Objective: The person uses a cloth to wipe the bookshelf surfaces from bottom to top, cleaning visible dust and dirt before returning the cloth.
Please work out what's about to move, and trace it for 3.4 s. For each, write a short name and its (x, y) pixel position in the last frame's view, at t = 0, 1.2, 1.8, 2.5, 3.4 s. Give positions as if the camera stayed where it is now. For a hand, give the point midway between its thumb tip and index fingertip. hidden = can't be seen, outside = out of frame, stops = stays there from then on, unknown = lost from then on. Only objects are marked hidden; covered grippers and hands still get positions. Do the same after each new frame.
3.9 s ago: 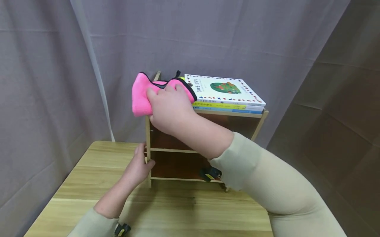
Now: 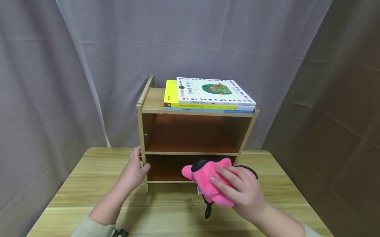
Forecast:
pink cloth with black trim: (217, 181) (231, 193) (227, 197) (222, 210) (219, 212)
right hand: (218, 184) (233, 193) (230, 196) (229, 211) (216, 221)

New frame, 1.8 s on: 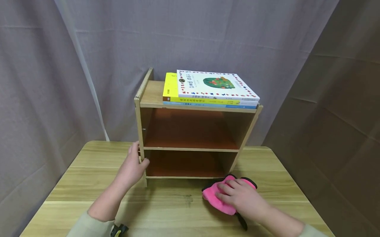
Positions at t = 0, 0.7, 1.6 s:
pink cloth with black trim: (227, 195) (221, 207) (218, 209)
right hand: (230, 194) (229, 208) (215, 218)

